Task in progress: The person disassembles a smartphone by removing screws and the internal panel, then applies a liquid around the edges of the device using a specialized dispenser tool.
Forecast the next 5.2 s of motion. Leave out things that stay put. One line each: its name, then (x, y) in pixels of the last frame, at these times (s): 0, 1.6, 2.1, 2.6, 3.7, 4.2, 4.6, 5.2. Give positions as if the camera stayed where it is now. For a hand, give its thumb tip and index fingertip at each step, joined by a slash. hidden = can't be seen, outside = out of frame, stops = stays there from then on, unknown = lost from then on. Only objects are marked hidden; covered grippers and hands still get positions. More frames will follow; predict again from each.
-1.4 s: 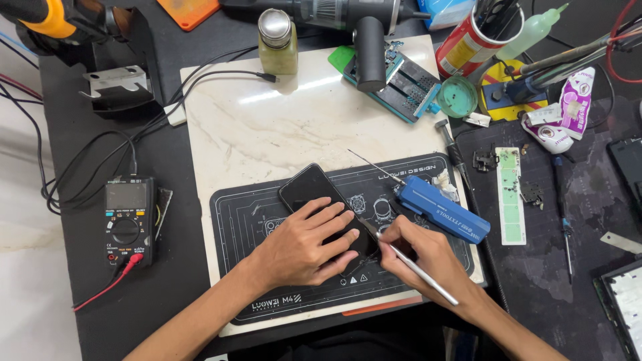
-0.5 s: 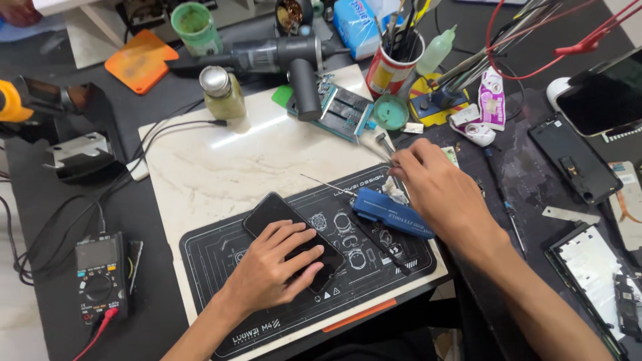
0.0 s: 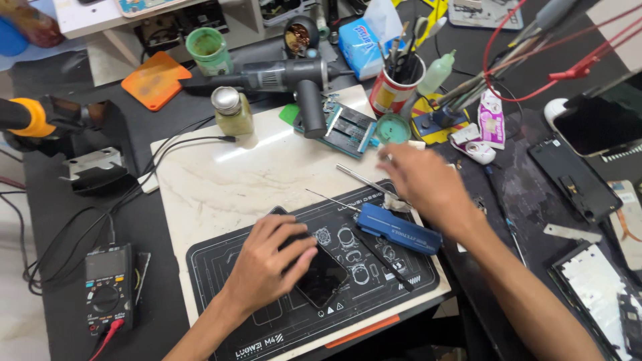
wooden-handled brush: hidden hidden (335, 172) (341, 158) (353, 265) (359, 241) (362, 247) (398, 280)
left hand: (311, 253)/(310, 241) (287, 148)/(277, 152) (282, 147)/(273, 149) (278, 149)/(271, 150) (324, 310)/(301, 220) stops

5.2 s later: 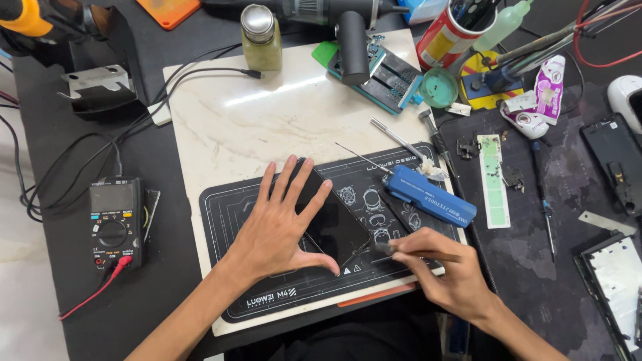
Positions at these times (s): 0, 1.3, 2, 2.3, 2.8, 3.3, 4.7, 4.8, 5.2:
black smartphone: (324, 215) (328, 212) (327, 214) (326, 214) (327, 213) (327, 210) (316, 226) (316, 229) (306, 224)
silver craft knife: (398, 140) (398, 140) (398, 140) (398, 140) (398, 140) (398, 140) (396, 144) (397, 144) (434, 126)
wooden-handled brush: (419, 253) (381, 279) (377, 282) (394, 269) (407, 252) (378, 273) (375, 140) stops
left hand: (339, 276)/(329, 179) (339, 272)/(327, 179) (339, 272)/(326, 180) (339, 273)/(325, 181) (335, 272)/(327, 180) (326, 259)/(325, 181) (321, 249)/(342, 212) (322, 246)/(334, 224) (303, 217)/(304, 196)
right hand: (401, 259)/(398, 251) (375, 270)/(374, 263) (368, 276)/(369, 271) (376, 268)/(377, 262) (386, 255)/(387, 249) (366, 280)/(357, 272) (402, 145)/(399, 133) (406, 152)/(404, 135) (425, 129)/(427, 113)

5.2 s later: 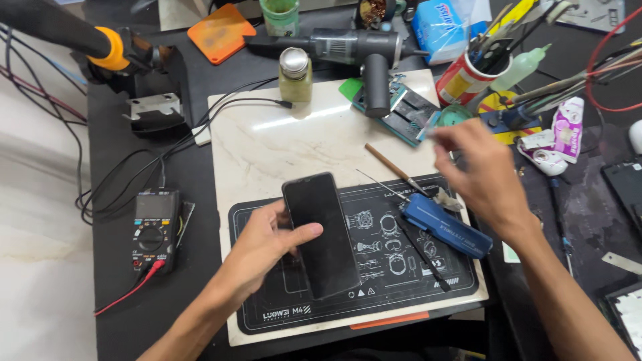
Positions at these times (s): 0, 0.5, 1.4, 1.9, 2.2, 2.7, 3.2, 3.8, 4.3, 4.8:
silver craft knife: (445, 150) (409, 273) (409, 308) (400, 298) (396, 291) (391, 277) (401, 288) (407, 303) (399, 295) (402, 298)
left hand: (319, 228)/(321, 209) (303, 242)/(277, 204) (341, 290)/(319, 198) stops
right hand: (436, 153)/(437, 138) (399, 274)/(411, 266) (382, 291)/(388, 283) (379, 284)/(383, 273) (375, 278)/(380, 268) (369, 267)/(372, 253) (379, 276)/(378, 263) (377, 284)/(380, 272) (373, 278)/(375, 265) (374, 279)/(377, 267)

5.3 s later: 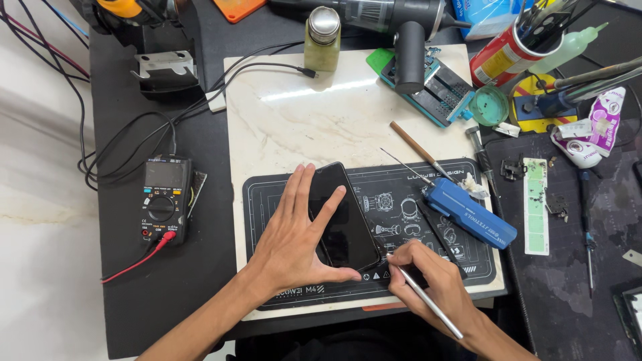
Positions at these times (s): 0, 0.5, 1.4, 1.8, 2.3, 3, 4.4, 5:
black smartphone: (341, 222) (340, 222) (339, 217) (340, 220) (344, 222) (341, 235) stops
silver craft knife: (421, 293) (411, 272) (394, 231) (428, 300) (461, 313) (442, 299) (433, 302) (430, 294)
left hand: (358, 282)/(341, 186) (358, 282)/(342, 185) (357, 279)/(341, 182) (359, 280)/(341, 183) (322, 271)/(376, 218) (369, 269)/(358, 205) stops
right hand: (392, 273)/(397, 260) (383, 252)/(386, 238) (368, 213)/(371, 199) (396, 278)/(399, 268) (431, 293)/(432, 283) (415, 277)/(420, 268) (404, 277)/(412, 267) (404, 273)/(411, 263)

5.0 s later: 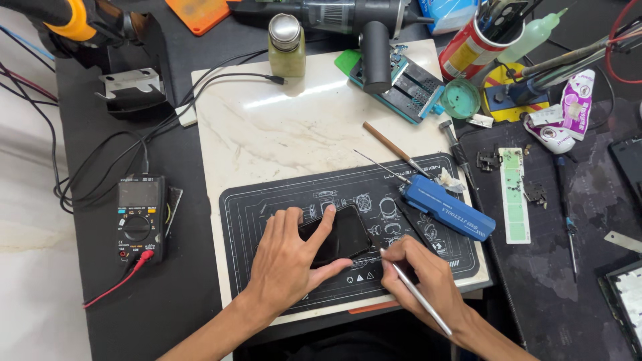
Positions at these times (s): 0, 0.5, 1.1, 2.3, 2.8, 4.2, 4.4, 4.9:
silver craft knife: (410, 287) (411, 281) (405, 272) (416, 260) (422, 152) stops
wooden-handled brush: (394, 148) (394, 148) (394, 148) (394, 148) (394, 148) (394, 199) (400, 218) (401, 235)
right hand: (385, 269)/(390, 258) (385, 264)/(390, 253) (379, 255)/(383, 239) (387, 241)/(390, 226) (433, 171)/(444, 161) (368, 210)/(372, 205) (377, 222)/(383, 218) (377, 243)/(379, 239)

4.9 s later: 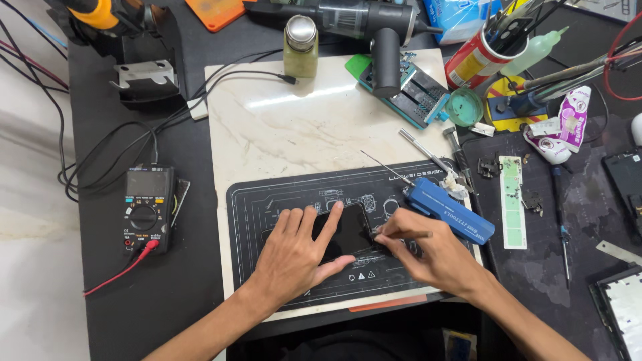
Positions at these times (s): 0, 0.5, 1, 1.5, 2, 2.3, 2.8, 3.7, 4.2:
black smartphone: (319, 237) (318, 237) (319, 237) (320, 235) (322, 239) (325, 241) (334, 230) (336, 199) (331, 195)
wooden-handled brush: (403, 236) (402, 232) (394, 264) (422, 250) (413, 245) (453, 150) (421, 162) stops
blue rotary tool with needle tip: (449, 212) (449, 212) (449, 212) (449, 212) (449, 212) (449, 212) (443, 208) (461, 202) (461, 203)
left hand: (352, 262)/(336, 205) (350, 263)/(334, 204) (349, 262)/(332, 200) (348, 263)/(332, 201) (347, 262)/(334, 203) (348, 265)/(326, 202) (351, 228)/(337, 201) (362, 149)/(384, 146) (364, 153)/(384, 151)
right hand: (380, 242)/(383, 238) (378, 239)/(378, 234) (377, 261)/(379, 261) (394, 250)/(393, 248) (397, 231)/(403, 222) (454, 171)/(453, 159) (423, 205)/(432, 175) (448, 207)/(447, 171) (442, 218)/(450, 172)

